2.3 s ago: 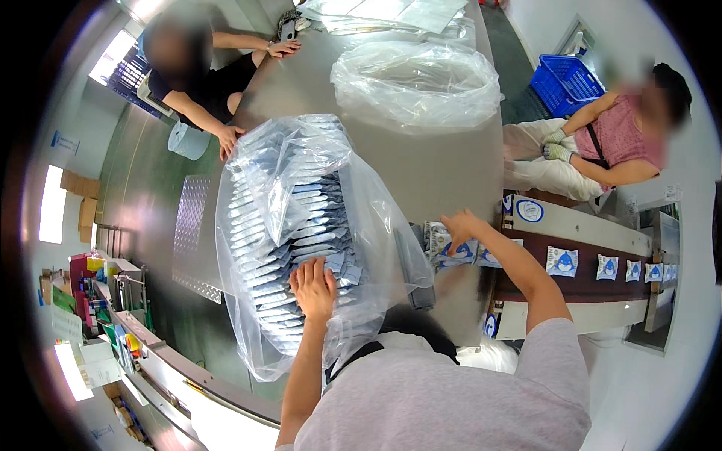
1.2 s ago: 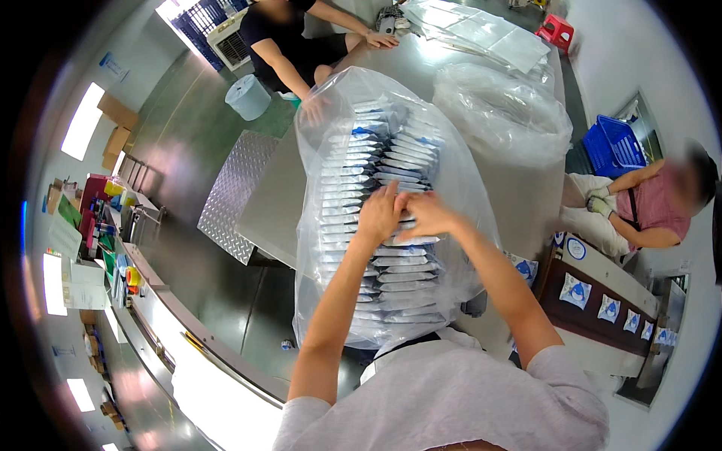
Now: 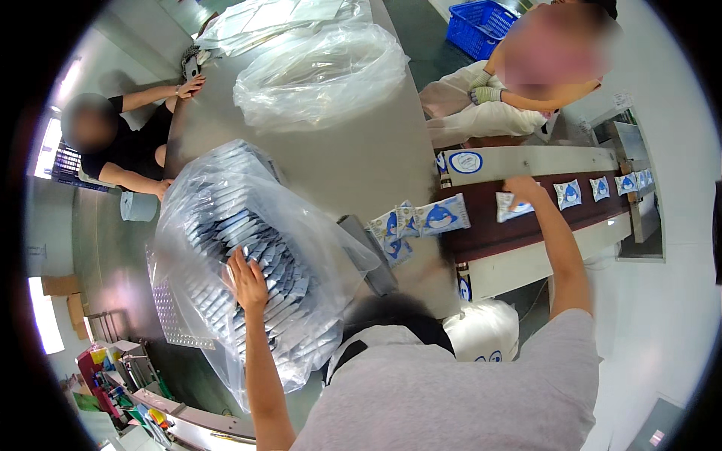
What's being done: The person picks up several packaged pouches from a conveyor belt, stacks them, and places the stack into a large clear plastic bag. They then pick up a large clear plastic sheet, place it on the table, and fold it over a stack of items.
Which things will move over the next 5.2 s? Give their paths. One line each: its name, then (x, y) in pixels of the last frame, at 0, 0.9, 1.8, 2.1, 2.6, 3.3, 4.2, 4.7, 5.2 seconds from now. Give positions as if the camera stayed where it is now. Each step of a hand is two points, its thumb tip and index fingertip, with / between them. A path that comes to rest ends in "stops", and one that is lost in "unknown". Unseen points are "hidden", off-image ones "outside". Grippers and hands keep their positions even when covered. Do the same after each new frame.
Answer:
large clear plastic bag of pouches: (257, 265) (258, 265) (212, 276) (252, 268) (257, 266) (259, 258) (253, 272) stops
stack of blue and white pouches: (397, 229) (400, 231) (224, 238) (247, 229) hidden hidden hidden hidden hidden
stack of blue and white pouches: hidden hidden hidden hidden (406, 219) (406, 219) (412, 234) (406, 239) (418, 285)
left hand: (251, 261)/(238, 248) (256, 260)/(240, 247) (144, 185)/(138, 169) (206, 214)/(209, 204) (235, 224)/(225, 214) (232, 251)/(226, 238) (409, 234)/(418, 247) (401, 243)/(405, 238) (416, 320)/(404, 276)
right hand: (509, 208)/(505, 192) (402, 244)/(403, 225) (233, 261)/(212, 221) (236, 260)/(224, 231) (365, 281)/(356, 260) (431, 231)/(425, 215) (493, 211)/(489, 192) (413, 257)/(414, 222) (419, 317)/(426, 280)

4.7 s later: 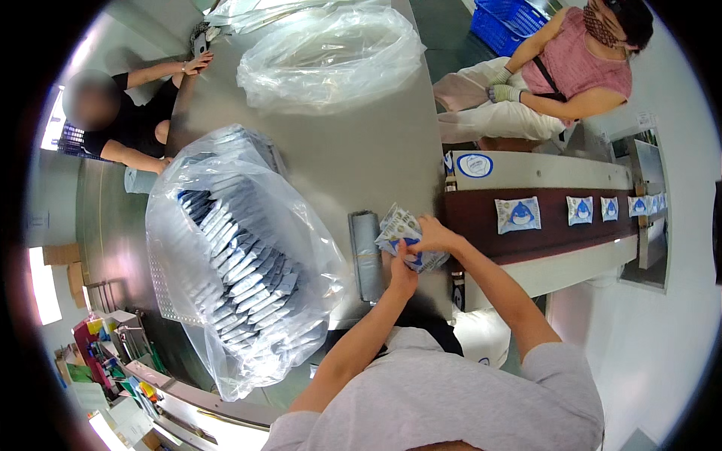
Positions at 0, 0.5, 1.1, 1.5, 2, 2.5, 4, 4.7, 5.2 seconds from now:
large clear plastic bag of pouches: (243, 259) (243, 259) (243, 259) (218, 248) (200, 248) (201, 254) (191, 282) (179, 254) (139, 263)
stack of blue and white pouches: (406, 237) (413, 285) (418, 286) (207, 194) (241, 171) (232, 190) hidden hidden hidden
stack of blue and white pouches: hidden hidden hidden hidden hidden hidden (403, 266) (196, 144) (215, 153)
left hand: (398, 243)/(404, 236) (405, 323)/(398, 277) (169, 210)/(136, 185) (106, 154)/(109, 148) (103, 157)/(103, 155) (101, 171)/(89, 144) (159, 275)/(141, 257) (91, 126)/(92, 124) (106, 206)/(80, 181)
right hand: (410, 258)/(415, 221) (408, 319)/(420, 283) (400, 322)/(414, 272) (211, 234)/(198, 184) (224, 205)/(214, 168) (203, 226)/(199, 201) (415, 280)/(422, 248) (204, 167)/(197, 120) (216, 179)/(209, 142)

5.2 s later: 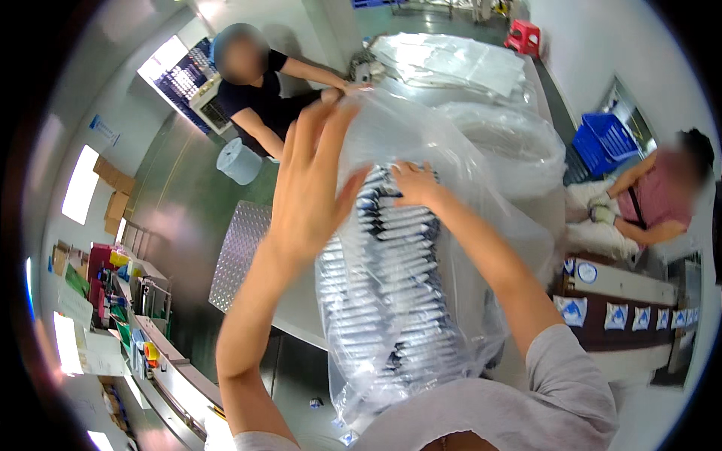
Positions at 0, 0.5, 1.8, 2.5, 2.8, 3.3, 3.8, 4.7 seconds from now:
large clear plastic bag of pouches: (406, 259) (446, 275) (402, 294) (407, 326) (381, 352) (375, 364) (404, 313) (365, 304)
stack of blue and white pouches: hidden (551, 306) (548, 305) (547, 337) (429, 349) (367, 383) (398, 399) hidden
left hand: (364, 171)/(360, 115) (353, 371)/(345, 359) (217, 380)/(233, 401) (236, 373)/(248, 378) (246, 378)/(255, 391) (252, 397)/(260, 399) (227, 393)/(242, 400) (245, 382)/(254, 379)
right hand: (397, 211)/(398, 172) (489, 371)/(492, 367) (555, 308)/(551, 293) (543, 350)/(554, 318) (440, 392)/(434, 331) (378, 381)/(369, 365) (386, 400)/(380, 387) (478, 338)/(483, 320)

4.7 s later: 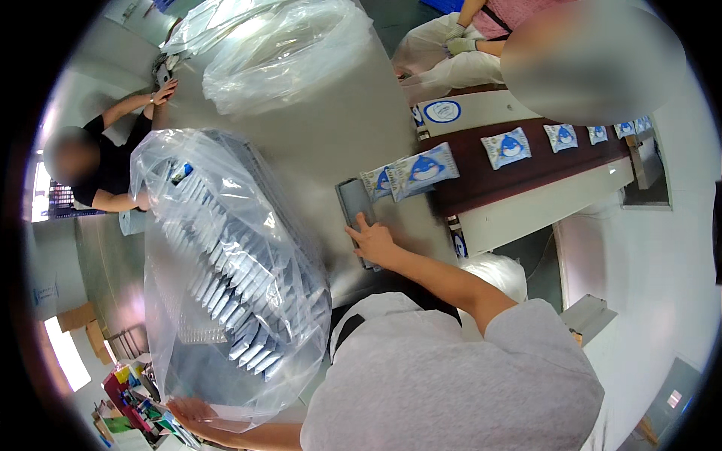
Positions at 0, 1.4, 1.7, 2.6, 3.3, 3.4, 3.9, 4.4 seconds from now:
large clear plastic bag of pouches: (235, 276) (236, 274) (217, 301) (209, 312) (226, 273) (230, 268) stops
stack of blue and white pouches: (404, 177) (401, 215) (406, 231) (219, 317) hidden hidden hidden hidden
left hand: (203, 394)/(209, 387) (249, 417)/(252, 413) (162, 424)/(152, 412) (151, 350)/(157, 345) (196, 363)/(191, 351) (214, 361)/(211, 352) (296, 358)/(302, 357) (303, 370)/(307, 370)
right hand: (357, 244)/(350, 225) (422, 228)/(406, 191) (424, 244)/(416, 212) (216, 308)/(215, 289) (273, 326)/(261, 324) (309, 307)/(301, 306) (495, 163)/(488, 157) (528, 150)/(521, 135)

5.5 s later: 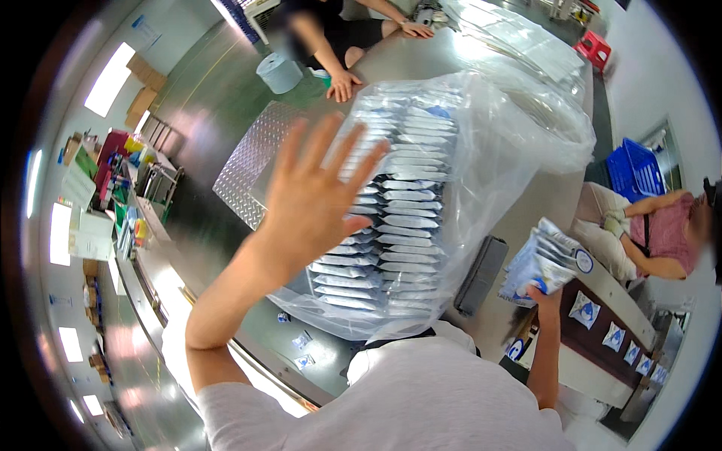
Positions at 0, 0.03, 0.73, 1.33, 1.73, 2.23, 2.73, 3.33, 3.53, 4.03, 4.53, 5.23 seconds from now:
large clear plastic bag of pouches: (400, 209) (400, 209) (375, 204) (364, 203) (382, 199) (368, 203) (381, 204) (383, 200) (383, 200) (380, 201) (369, 192) (365, 193)
stack of blue and white pouches: (541, 264) (541, 259) (333, 198) hidden hidden hidden hidden hidden hidden hidden hidden hidden
stack of blue and white pouches: hidden hidden hidden (523, 269) (523, 269) (523, 269) (523, 269) (512, 279) (501, 298) (495, 254) (348, 154) hidden
left hand: (355, 211)/(381, 139) (345, 207)/(369, 147) (269, 130)/(264, 154) (223, 195)/(222, 185) (215, 226)/(219, 239) (216, 224)/(212, 207) (199, 237)/(197, 223) (193, 237)/(189, 224) (260, 201)/(249, 156) (326, 117)/(310, 120) (282, 84)/(271, 112) (232, 226)/(244, 231)
right hand: (525, 287)/(536, 268) (519, 288)/(527, 267) (330, 219)/(335, 172) (505, 275)/(508, 271) (471, 321)/(475, 323) (527, 306)/(527, 302) (592, 321)/(596, 307) (512, 296)/(521, 269) (499, 314)/(519, 293) (490, 307)/(495, 239) (356, 165)/(361, 122) (525, 268)/(525, 265)

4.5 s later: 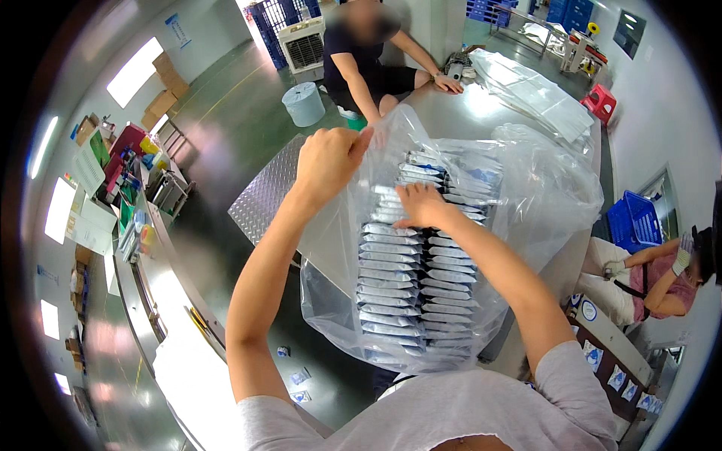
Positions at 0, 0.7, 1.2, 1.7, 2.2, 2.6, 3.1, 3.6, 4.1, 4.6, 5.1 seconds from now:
large clear plastic bag of pouches: (423, 248) (405, 245) (424, 244) (424, 244) (424, 244) (424, 244) (424, 244) (424, 244) (424, 244) (432, 225) (435, 226)
stack of blue and white pouches: hidden (536, 319) (536, 319) (536, 319) (536, 319) (548, 328) (510, 352) (513, 303) (539, 296) (429, 162) (410, 174)
left hand: (368, 134)/(348, 158) (263, 259)/(274, 266) (335, 333)/(335, 343) (341, 345)/(339, 354) (342, 357)/(341, 364) (339, 365)/(338, 371) (339, 370)/(339, 375) (242, 293)/(240, 287) (430, 196)/(478, 185) (423, 70)/(407, 80) (409, 80)/(397, 83)
right hand: (400, 218)/(409, 178) (542, 317)/(541, 315) (481, 366)/(483, 365) (572, 345)/(577, 337) (593, 363)/(597, 352) (560, 341)/(563, 324) (511, 361)/(526, 339) (521, 315)/(528, 296) (542, 318)/(537, 285) (437, 187)/(455, 147) (392, 180)/(408, 158)

